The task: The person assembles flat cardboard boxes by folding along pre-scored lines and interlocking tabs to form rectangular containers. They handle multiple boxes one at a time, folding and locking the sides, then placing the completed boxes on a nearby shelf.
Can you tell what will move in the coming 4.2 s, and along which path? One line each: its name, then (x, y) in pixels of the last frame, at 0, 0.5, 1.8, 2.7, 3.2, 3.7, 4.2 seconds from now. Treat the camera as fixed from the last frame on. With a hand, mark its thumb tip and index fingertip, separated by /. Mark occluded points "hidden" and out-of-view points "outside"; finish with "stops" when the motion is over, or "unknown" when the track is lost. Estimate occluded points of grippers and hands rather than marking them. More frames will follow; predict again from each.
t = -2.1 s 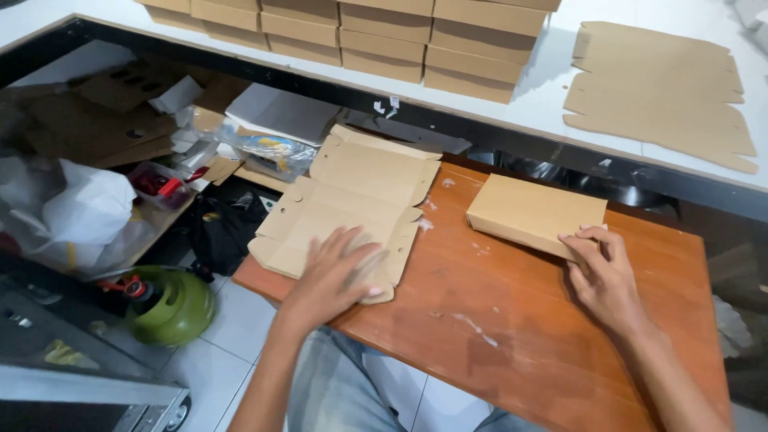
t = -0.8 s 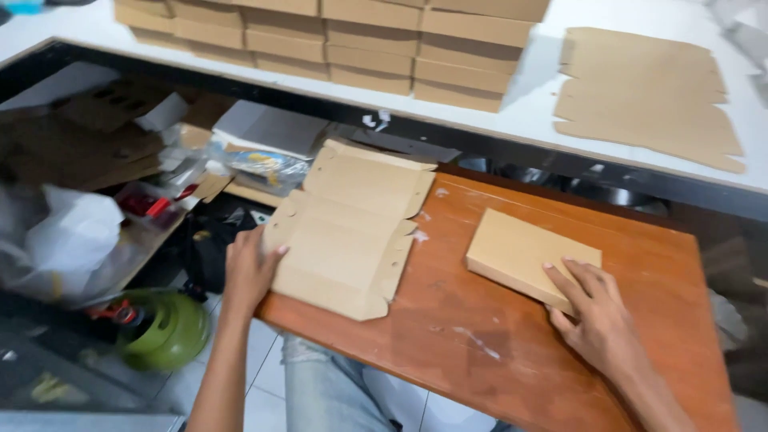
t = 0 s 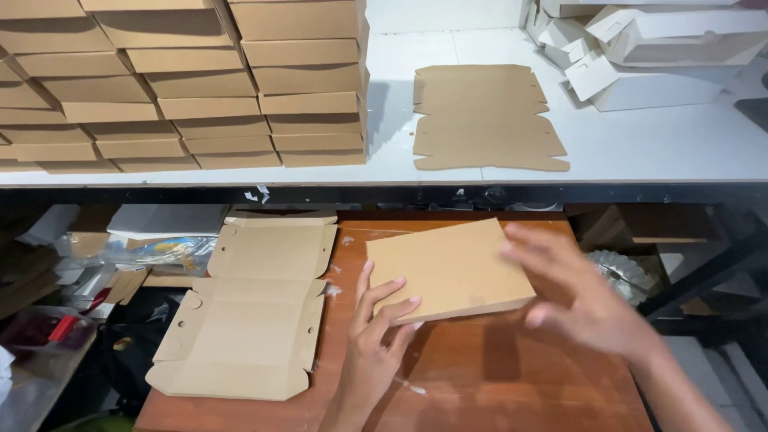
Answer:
assembled brown cardboard box: (449, 271) (458, 285) (447, 148) (420, 133) stops
stack of flat cardboard blanks: (485, 116) (476, 106) (421, 75) stops
brown cardboard box blank: (254, 300) (254, 300) (254, 300) (254, 300) (233, 316) (222, 338) (399, 337)
left hand: (416, 326)/(422, 306) (417, 325)/(427, 310) (414, 177)/(426, 157) (279, 376)/(270, 339) (252, 360)/(254, 355) (229, 369)/(231, 364) (360, 409)/(371, 395)
right hand: (521, 306)/(503, 244) (508, 169)/(503, 138) (495, 195)/(483, 132) (464, 158)/(486, 105) (372, 386)/(357, 353) (312, 351)/(291, 355) (488, 400)/(470, 393)

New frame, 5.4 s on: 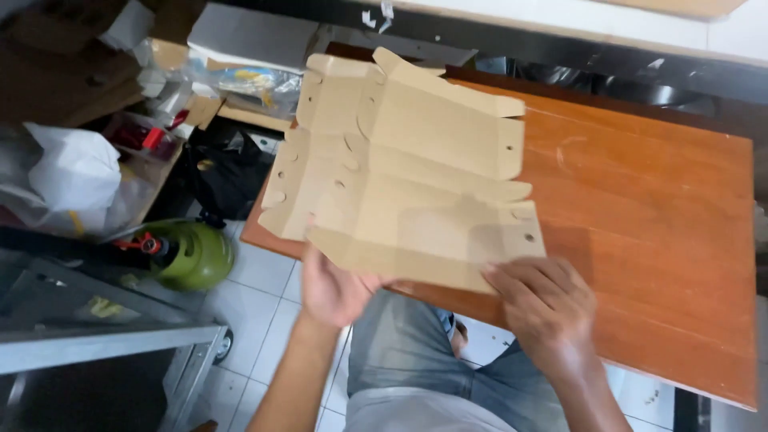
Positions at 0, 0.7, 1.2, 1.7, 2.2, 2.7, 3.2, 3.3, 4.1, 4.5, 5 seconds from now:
brown cardboard box blank: (426, 180) (301, 201) (366, 143) (314, 170) (358, 108) (611, 165) (640, 284) (676, 306) (694, 319) (685, 305) (672, 315)
brown cardboard box blank: hidden hidden (336, 197) (304, 202) (320, 216) (330, 195) (380, 202) stops
left hand: (324, 233)/(371, 215) (232, 220)/(239, 203) (276, 238)/(242, 211) (297, 244)/(274, 229) (347, 287)/(323, 263) (341, 266)/(319, 242) (512, 366)/(505, 351) (570, 395)/(574, 360) (589, 399)/(580, 331) (580, 402)/(584, 333) (516, 357)/(557, 342)
right hand: (507, 278)/(488, 275) (359, 240)/(350, 249) (468, 165)/(454, 162) (392, 194)/(394, 195) (465, 97)/(460, 88) outside (638, 374)/(618, 365) (635, 368)/(617, 359) (569, 378)/(583, 323) (608, 425)/(657, 360) (630, 406)/(663, 385)

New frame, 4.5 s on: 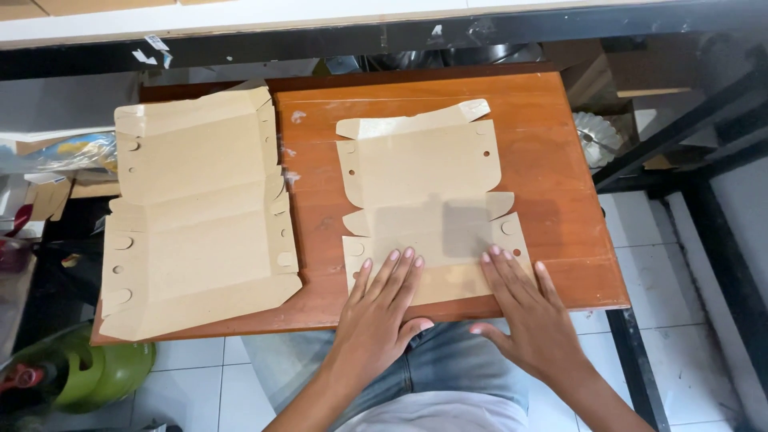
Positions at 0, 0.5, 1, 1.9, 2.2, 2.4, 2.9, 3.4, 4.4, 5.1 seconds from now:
brown cardboard box blank: (426, 206) (434, 218) (435, 213) (426, 213) (431, 210) (432, 210) (423, 212) (419, 215) (427, 245) (425, 251)
left hand: (435, 320)/(419, 261) (378, 305)/(406, 278) (379, 290)/(388, 252) (420, 256)/(418, 222) (422, 257)/(414, 220) (414, 252)/(414, 215) (449, 251)/(432, 212) (413, 262)/(397, 220) (404, 183)/(389, 121) (402, 194)/(394, 161)
right hand: (467, 329)/(484, 260) (489, 307)/(499, 279) (526, 251)/(519, 268) (488, 211)/(498, 188) (405, 268)/(412, 219) (418, 293)/(431, 236) (438, 290)/(454, 229) (476, 299)/(481, 248) (481, 329)/(437, 295) (407, 235)/(393, 192)

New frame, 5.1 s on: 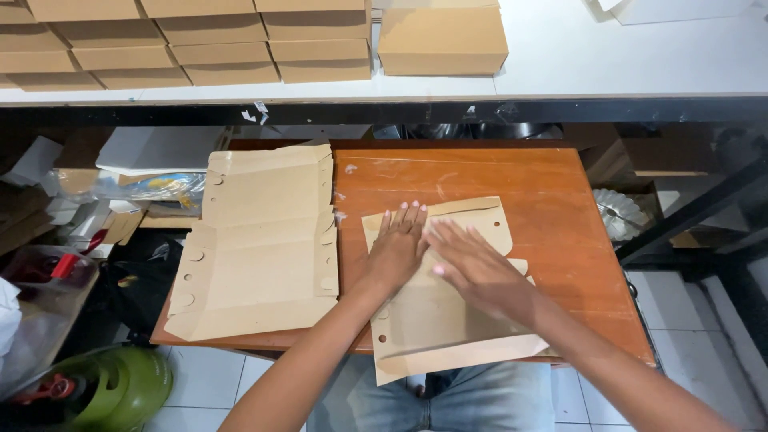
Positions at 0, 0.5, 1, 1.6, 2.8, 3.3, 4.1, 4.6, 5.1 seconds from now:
brown cardboard box blank: (446, 288) (457, 286) (453, 280) (468, 322) (459, 310) (464, 312) (459, 304) (467, 288) (465, 280)
left hand: (429, 237)/(423, 210) (412, 232)/(394, 208) (393, 216)/(397, 210) (418, 312)/(427, 281) (452, 334)/(440, 268) (442, 327)/(428, 271) (402, 313)/(395, 262) (423, 408)/(422, 368) (417, 367)/(415, 363)
right hand: (431, 267)/(422, 233) (467, 221)/(461, 208) (467, 210)/(464, 205) (496, 308)/(511, 310) (461, 316)/(454, 270) (484, 330)/(488, 270) (486, 268)/(477, 258) (467, 411)/(453, 352) (471, 371)/(447, 369)

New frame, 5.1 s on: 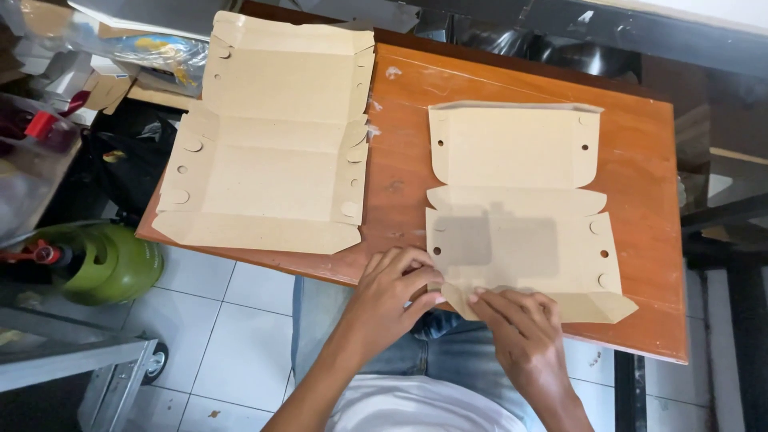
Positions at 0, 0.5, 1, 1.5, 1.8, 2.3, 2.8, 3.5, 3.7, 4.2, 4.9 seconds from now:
left hand: (441, 293)/(438, 288) (442, 279)/(442, 261) (420, 274)/(427, 280) (460, 278)/(472, 248) (447, 284)/(470, 266) (470, 283)/(451, 242) (463, 276)/(450, 241) (470, 227)/(447, 180) (471, 229)/(447, 181) (497, 199)/(466, 143) (494, 196)/(471, 153)
right hand: (498, 307)/(472, 300) (452, 311)/(454, 264) (447, 308)/(441, 284) (459, 325)/(441, 300) (467, 270)/(463, 231) (449, 240)/(449, 232) (454, 190)/(459, 180) (448, 139)/(416, 135) (467, 137)/(444, 138) (486, 148)/(464, 134) (477, 94)/(466, 88)

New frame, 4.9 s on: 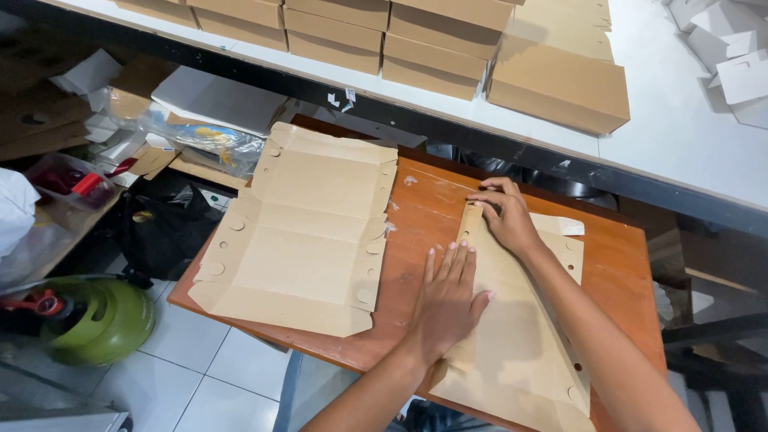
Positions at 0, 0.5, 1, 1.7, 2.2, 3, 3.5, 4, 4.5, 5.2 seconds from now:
brown cardboard box blank: (518, 306) (515, 309) (515, 313) (507, 331) (505, 328) (503, 339) (501, 328) (501, 334) (496, 333) (498, 339)
left hand: (493, 292)/(473, 252) (493, 285)/(472, 250) (495, 290)/(465, 251) (501, 279)/(465, 242) (500, 277)/(463, 242) (525, 276)/(517, 245) (537, 267)/(534, 243) (540, 269)/(534, 248) (523, 262)/(543, 250) (537, 275)/(536, 259)
right hand: (478, 203)/(469, 197) (460, 235)/(455, 224) (470, 240)/(454, 229) (473, 237)/(460, 218) (476, 245)/(471, 217) (526, 260)/(531, 244) (559, 255)/(562, 227) (555, 277)/(562, 253) (520, 290)/(524, 265) (540, 299)/(540, 273)

